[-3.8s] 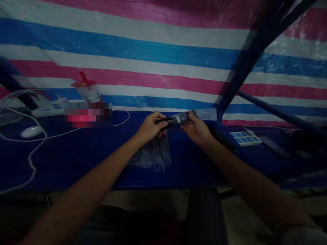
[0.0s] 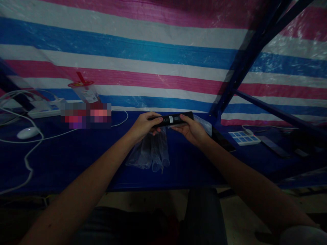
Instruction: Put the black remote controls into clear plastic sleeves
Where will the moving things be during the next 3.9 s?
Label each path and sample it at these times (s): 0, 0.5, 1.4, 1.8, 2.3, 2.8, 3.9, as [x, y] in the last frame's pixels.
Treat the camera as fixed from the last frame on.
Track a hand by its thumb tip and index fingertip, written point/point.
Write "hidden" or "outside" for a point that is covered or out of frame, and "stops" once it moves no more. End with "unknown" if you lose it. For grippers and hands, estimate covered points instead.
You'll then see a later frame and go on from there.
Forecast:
black battery cover: [159, 121] [159, 121] [151, 116] [151, 115] [158, 122] stops
left hand: [164, 120]/[162, 118] [164, 127]/[162, 118] [154, 111]/[154, 115] [153, 110]/[153, 114] [164, 126]/[164, 118] [164, 126]/[165, 116] [163, 119]/[162, 118]
right hand: [179, 115]/[179, 116] [182, 115]/[182, 116] [186, 115]/[185, 116] [186, 115]/[186, 116] [183, 116]/[183, 116] [181, 116]/[180, 118] [180, 116]/[180, 116]

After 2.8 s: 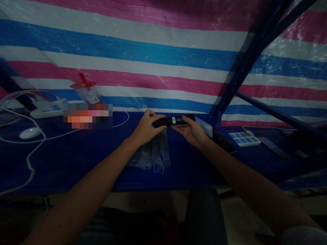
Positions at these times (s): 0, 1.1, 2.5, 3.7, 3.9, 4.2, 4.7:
black remote control: [174, 120] [173, 120] [155, 113] [158, 117] [160, 118] [163, 118] [167, 118]
clear plastic sleeve: [195, 124] [194, 123] [200, 119] [199, 121] [199, 120] [197, 120] [196, 120]
black battery cover: [160, 122] [160, 121] [143, 115] [147, 117] [148, 118] [152, 118] [157, 118]
left hand: [164, 127]/[166, 117] [164, 120]/[163, 119] [143, 111]/[140, 112] [146, 113]/[142, 114] [148, 114]/[144, 115] [153, 115]/[151, 115] [159, 115]/[158, 113]
right hand: [182, 117]/[181, 119] [181, 117]/[181, 117] [191, 113]/[190, 113] [186, 117]/[185, 115] [184, 118]/[184, 116] [182, 119]/[182, 116] [179, 118]/[180, 116]

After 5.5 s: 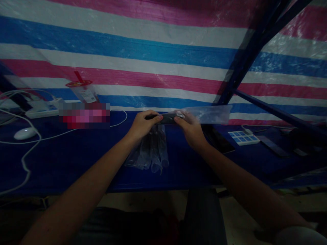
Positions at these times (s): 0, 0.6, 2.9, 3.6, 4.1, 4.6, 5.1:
black remote control: [166, 118] [165, 118] [168, 135] stops
clear plastic sleeve: [195, 116] [191, 115] [171, 145] stops
left hand: [164, 117]/[161, 118] [161, 115]/[158, 116] [143, 125]/[143, 127] [141, 126]/[137, 127] stops
right hand: [175, 118]/[176, 114] [178, 116]/[180, 110] [162, 131]/[164, 118] [180, 126]/[180, 129] stops

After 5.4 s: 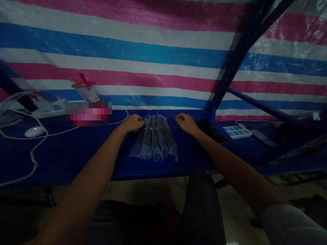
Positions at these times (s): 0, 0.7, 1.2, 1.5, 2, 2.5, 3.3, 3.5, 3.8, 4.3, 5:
black remote control: [143, 132] [151, 129] [147, 131] [144, 130] [145, 120] [155, 122] [166, 107] [163, 107] [159, 110] [159, 112] [164, 117]
clear plastic sleeve: [139, 140] [147, 141] [144, 142] [141, 141] [140, 134] [148, 132] [167, 106] [167, 102] [170, 97] [175, 105] [180, 109]
bunch of sleeved remotes: [155, 137] [165, 139] [165, 139] [173, 139] [173, 139] [177, 138] stops
left hand: [144, 124]/[143, 127] [155, 128]/[151, 121] [154, 129]/[152, 123] [152, 129]/[145, 119] [153, 120]/[148, 107] [164, 125]/[166, 106] [160, 121]/[157, 118] [161, 120]/[156, 117] [159, 119]/[155, 117] [156, 120]/[152, 117] [158, 124]/[156, 116]
right hand: [176, 119]/[175, 120] [155, 138]/[153, 128] [151, 140]/[152, 134] [159, 139]/[161, 136] [157, 141]/[158, 132] [165, 110]/[166, 116] [177, 89]/[178, 101] [174, 81]/[175, 97] [181, 73]/[179, 88] [190, 96]/[194, 100] [178, 107]/[175, 108]

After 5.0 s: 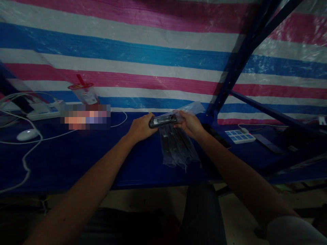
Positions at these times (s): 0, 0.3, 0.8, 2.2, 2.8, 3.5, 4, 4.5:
black remote control: [163, 120] [149, 111] [163, 115] [166, 118] stops
clear plastic sleeve: [181, 114] [190, 109] [181, 117] [183, 115] [185, 115] stops
left hand: [157, 128]/[155, 120] [150, 119]/[142, 114] [163, 124]/[155, 116] [158, 119]/[154, 118] [159, 124]/[159, 115] [149, 110]/[150, 120] [150, 112]/[151, 119] [159, 124]/[159, 116]
right hand: [179, 111]/[176, 112] [195, 106]/[189, 107] [182, 105]/[172, 113] [177, 113]/[178, 112] [180, 113]/[181, 111] stops

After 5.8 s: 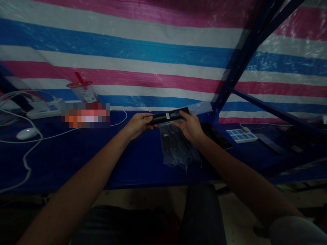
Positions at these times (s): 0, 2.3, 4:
black remote control: [168, 116] [147, 117] hidden
black battery cover: [155, 119] [137, 117] hidden
left hand: [154, 118]/[156, 117] [136, 115]/[134, 113] unknown
right hand: [180, 111]/[182, 109] [188, 110]/[188, 108] [186, 117]/[189, 108]

